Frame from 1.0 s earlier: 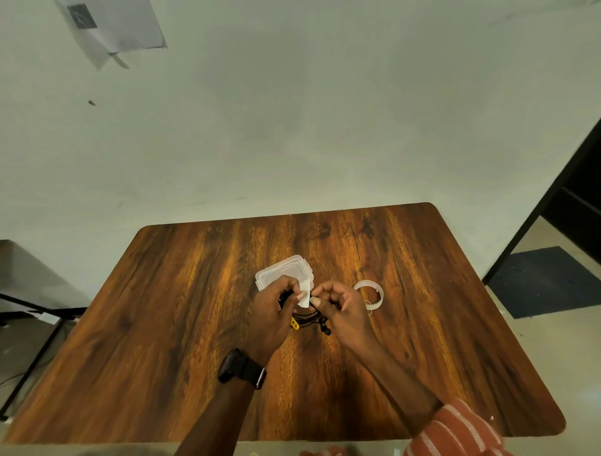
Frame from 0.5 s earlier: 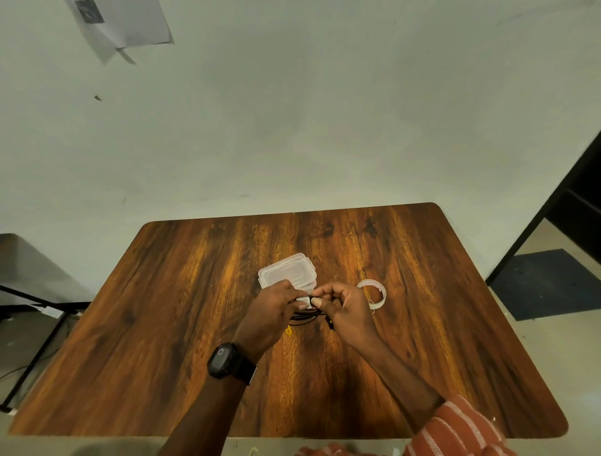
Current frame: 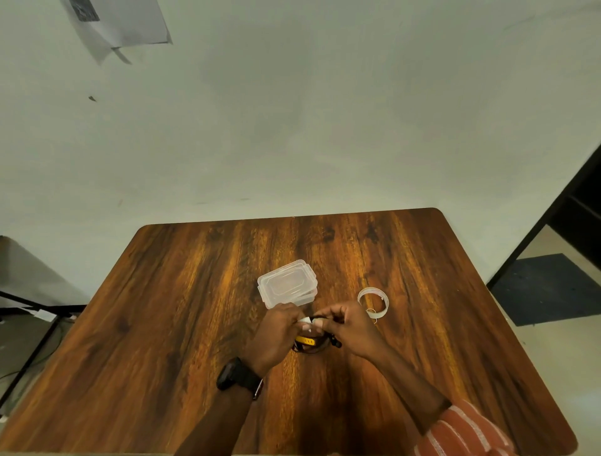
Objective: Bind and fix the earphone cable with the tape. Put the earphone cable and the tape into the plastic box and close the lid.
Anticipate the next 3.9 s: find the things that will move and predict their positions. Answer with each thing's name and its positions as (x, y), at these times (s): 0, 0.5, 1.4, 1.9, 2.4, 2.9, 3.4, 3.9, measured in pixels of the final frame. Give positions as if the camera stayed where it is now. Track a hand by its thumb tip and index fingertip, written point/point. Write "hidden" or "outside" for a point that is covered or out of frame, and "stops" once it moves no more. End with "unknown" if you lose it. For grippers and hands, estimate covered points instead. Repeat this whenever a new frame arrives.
coiled black earphone cable: (313, 337) (343, 292) (306, 303) (306, 312) stops
clear plastic lid: (286, 282) (292, 277) (216, 299) (268, 298) (314, 305) (310, 312) stops
clear plastic box with red latches: (289, 291) (289, 291) (289, 291) (289, 291) (313, 308) (308, 313) stops
left hand: (309, 323)/(306, 329) (292, 307)/(278, 262) (211, 317)/(212, 316) (252, 317)/(249, 309) (295, 313)/(293, 323) (288, 320)/(290, 326) (283, 317)/(285, 324) (281, 324)/(287, 329)
right hand: (317, 320)/(313, 320) (356, 288)/(354, 288) (314, 296)/(315, 296) (322, 272)/(323, 289) (341, 298)/(336, 294) (339, 315)/(338, 314) (337, 315)/(339, 311) (358, 294)/(356, 299)

